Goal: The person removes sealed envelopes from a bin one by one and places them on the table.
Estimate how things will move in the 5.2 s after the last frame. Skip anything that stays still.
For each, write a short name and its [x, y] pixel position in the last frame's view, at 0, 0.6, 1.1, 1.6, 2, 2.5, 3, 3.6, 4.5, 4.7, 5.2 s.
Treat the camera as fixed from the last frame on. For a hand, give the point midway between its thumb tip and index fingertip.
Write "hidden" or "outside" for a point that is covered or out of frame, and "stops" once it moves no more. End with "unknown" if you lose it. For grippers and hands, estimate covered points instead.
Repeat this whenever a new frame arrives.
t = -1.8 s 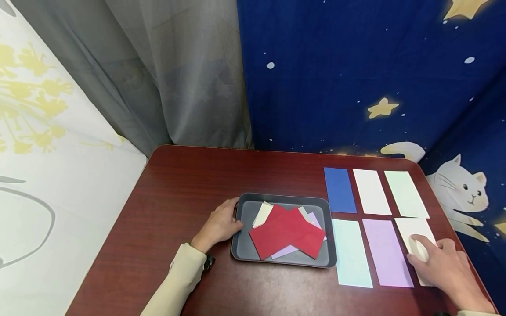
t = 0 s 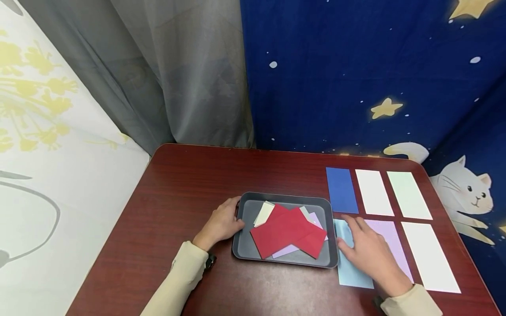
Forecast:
red envelope: [281, 232] [281, 232] [281, 232] [281, 232] [280, 231] [282, 229] [279, 227] [277, 221] [273, 215] [271, 213] [261, 207]
left hand: [237, 209] [238, 207] [261, 210] [280, 234] [278, 237] [277, 236] [276, 231] [274, 228] [269, 220] [267, 218] [260, 210]
right hand: [338, 229] [328, 230] stops

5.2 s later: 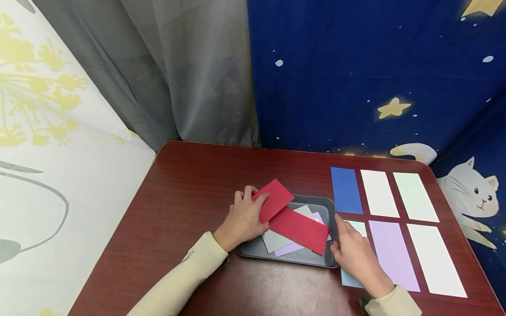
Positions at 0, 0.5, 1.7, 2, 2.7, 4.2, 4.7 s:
red envelope: [265, 205] [256, 198] [241, 183] [238, 180] [236, 181] stops
left hand: [263, 209] [256, 201] [239, 184] [235, 181] [235, 180] [255, 184] [284, 207]

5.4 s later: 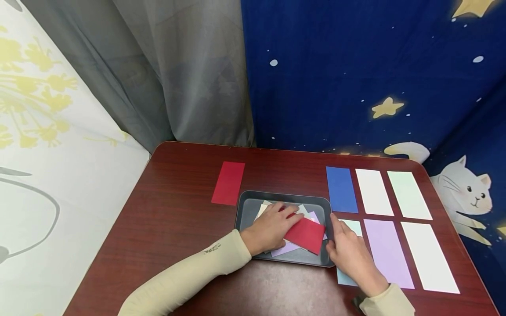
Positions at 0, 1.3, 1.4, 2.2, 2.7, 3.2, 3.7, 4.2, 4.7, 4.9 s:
red envelope: [294, 229] [290, 233] [290, 232] [290, 221] [284, 212] [272, 198] [256, 189] [241, 184] [236, 182] [235, 182]
left hand: [290, 232] [289, 236] [289, 236] [289, 229] [283, 217] [270, 203] [255, 193] [239, 186] [234, 184] [233, 183]

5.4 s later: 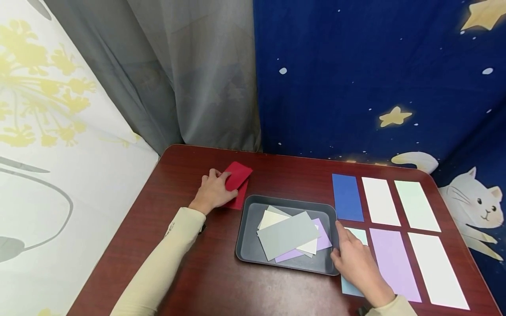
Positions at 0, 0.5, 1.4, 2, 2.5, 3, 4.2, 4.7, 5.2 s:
red envelope: [229, 182] [213, 179] [206, 181] stops
gray envelope: [289, 235] [289, 235] [289, 235] [289, 235] [289, 235] [290, 234] [289, 232] [285, 226] [278, 214]
left hand: [227, 184] [210, 179] [206, 180] [232, 186] [263, 203] [286, 231] [283, 237] [279, 232] [271, 221]

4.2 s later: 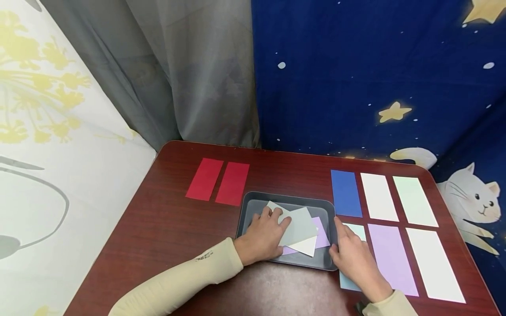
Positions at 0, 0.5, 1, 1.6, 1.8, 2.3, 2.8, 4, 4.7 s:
gray envelope: [288, 229] [284, 223] [276, 211] [270, 206] [267, 203] [262, 200] [256, 196] [244, 189] [234, 185]
left hand: [282, 234] [278, 229] [270, 218] [262, 211] [260, 210] [255, 206] [250, 202] [238, 196] [228, 192]

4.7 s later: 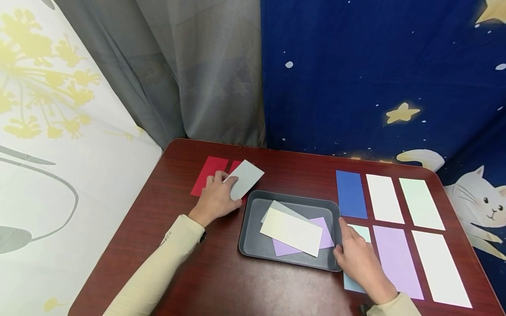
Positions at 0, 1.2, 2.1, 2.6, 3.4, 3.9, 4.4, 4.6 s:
gray envelope: [239, 183] [223, 178] [212, 174] [206, 172] [194, 171] [189, 170] [184, 170] [183, 171]
left hand: [233, 191] [217, 184] [207, 178] [201, 176] [192, 174] [187, 173] [183, 172] [183, 173]

